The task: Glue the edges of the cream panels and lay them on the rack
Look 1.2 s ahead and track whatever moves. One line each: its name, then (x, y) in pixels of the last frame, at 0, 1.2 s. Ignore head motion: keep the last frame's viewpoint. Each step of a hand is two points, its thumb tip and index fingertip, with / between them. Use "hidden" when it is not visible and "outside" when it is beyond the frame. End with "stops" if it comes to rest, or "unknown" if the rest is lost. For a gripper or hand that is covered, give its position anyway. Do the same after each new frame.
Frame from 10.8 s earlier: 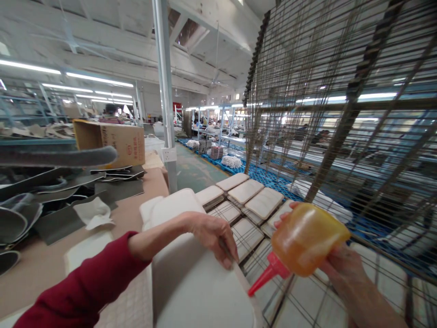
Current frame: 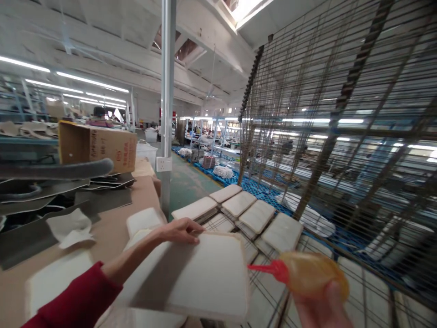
cream rounded rectangular panel: (186, 275) (183, 293)
amber glue bottle with red nozzle: (309, 275) (319, 288)
left hand: (200, 245)/(200, 243) (197, 251)/(205, 254)
right hand: (333, 283)/(316, 261) (338, 297)/(322, 260)

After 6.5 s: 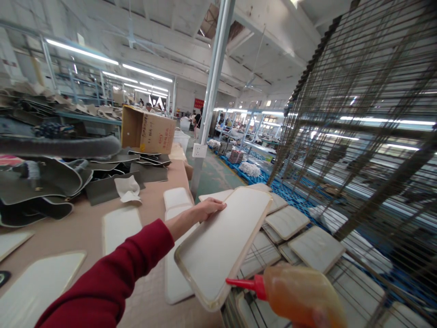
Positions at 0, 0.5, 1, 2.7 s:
cream rounded rectangular panel: (223, 243) (219, 230) (221, 239) (231, 233)
amber glue bottle with red nozzle: hidden hidden (321, 269) (328, 273)
left hand: (231, 207)/(227, 210) (221, 199)/(220, 202) (229, 203)/(226, 206) (225, 211)/(227, 211)

